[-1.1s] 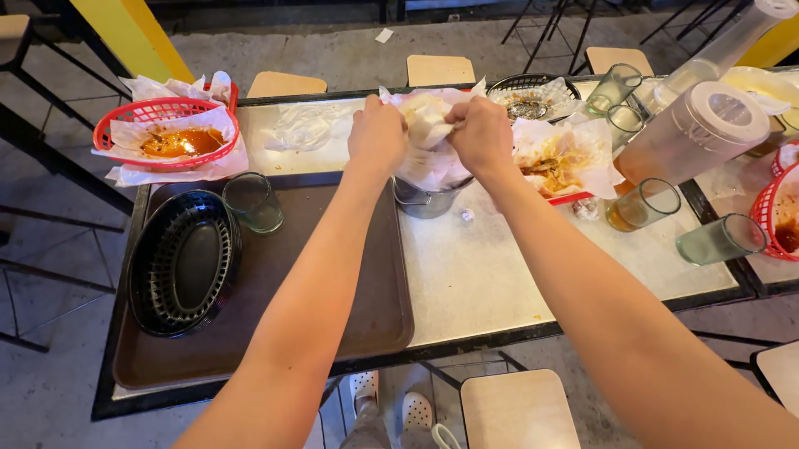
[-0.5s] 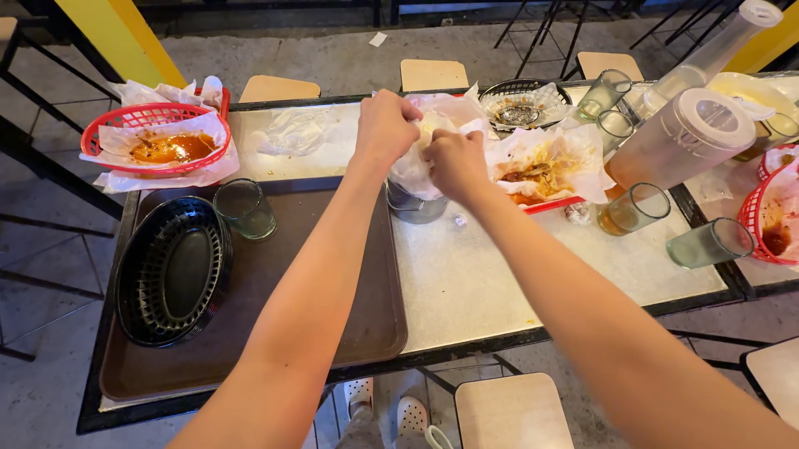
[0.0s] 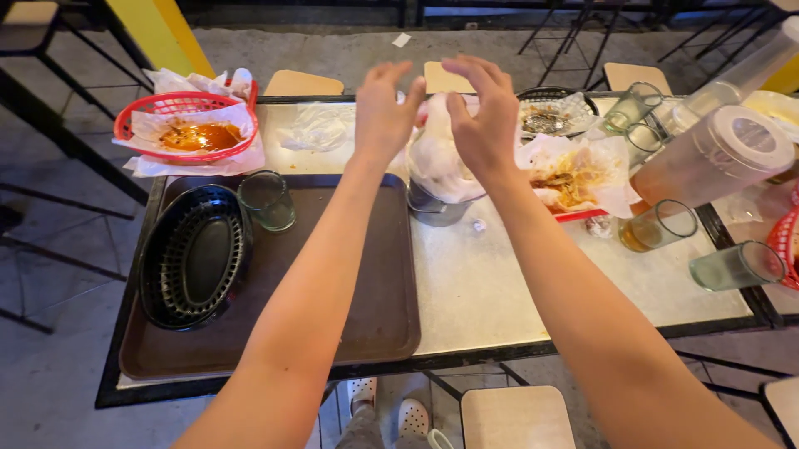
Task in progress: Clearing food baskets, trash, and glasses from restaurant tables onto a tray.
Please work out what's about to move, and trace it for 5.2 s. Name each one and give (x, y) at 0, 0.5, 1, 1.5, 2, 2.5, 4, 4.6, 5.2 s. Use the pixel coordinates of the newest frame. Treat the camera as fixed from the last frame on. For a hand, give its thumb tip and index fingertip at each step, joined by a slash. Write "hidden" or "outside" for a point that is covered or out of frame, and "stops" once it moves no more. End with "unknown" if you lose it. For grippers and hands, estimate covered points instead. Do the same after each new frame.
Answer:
red oval plastic basket: (186, 127) (186, 127) (186, 127) (197, 115) (191, 121) (161, 186) (171, 262) stops
sauce-stained white paper liner: (192, 133) (192, 133) (192, 133) (201, 121) (195, 126) (164, 186) (191, 262) stops
left hand: (421, 85)/(407, 67) (254, 83)/(243, 69) (173, 121)/(169, 110) (167, 133)/(155, 125) (137, 134)/(127, 138) (103, 233)/(104, 237) (150, 318)/(138, 314) (162, 327)/(166, 313) (154, 317)/(156, 307)
right hand: (453, 98)/(447, 67) (295, 99)/(285, 73) (257, 127)/(250, 113) (261, 128)/(263, 124) (264, 124)/(263, 121) (235, 139)/(231, 120) (243, 196)/(231, 198) (239, 197)/(223, 200) (240, 196)/(220, 199)

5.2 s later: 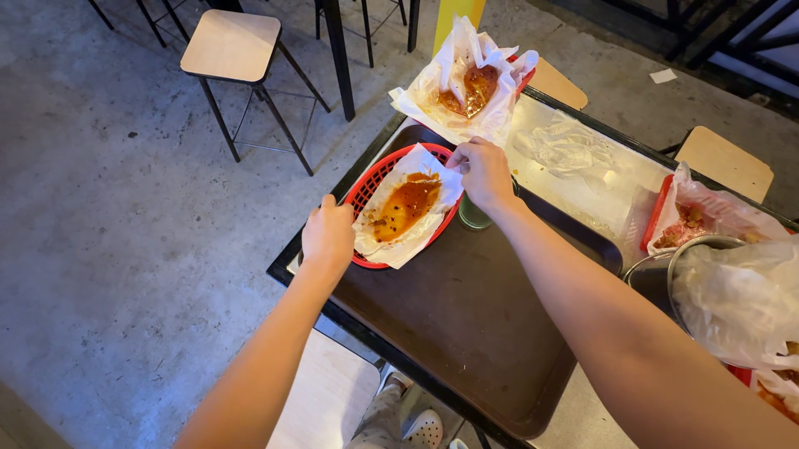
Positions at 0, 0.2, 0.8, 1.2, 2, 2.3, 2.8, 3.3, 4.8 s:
left hand: (342, 230)/(347, 222) (354, 244)/(353, 223) (351, 235)/(349, 222) (359, 223)/(346, 207) (351, 234)/(348, 220) (351, 235)/(350, 219) (355, 237)/(356, 222) (436, 267)/(420, 248) (374, 237)/(372, 235)
right hand: (468, 172)/(451, 165) (466, 170)/(451, 163) (464, 169)/(452, 163) (461, 163)/(456, 157) (460, 165)/(456, 161) (461, 166)/(456, 162) (460, 165)/(456, 161) (455, 165)/(450, 159) (437, 167)/(435, 162)

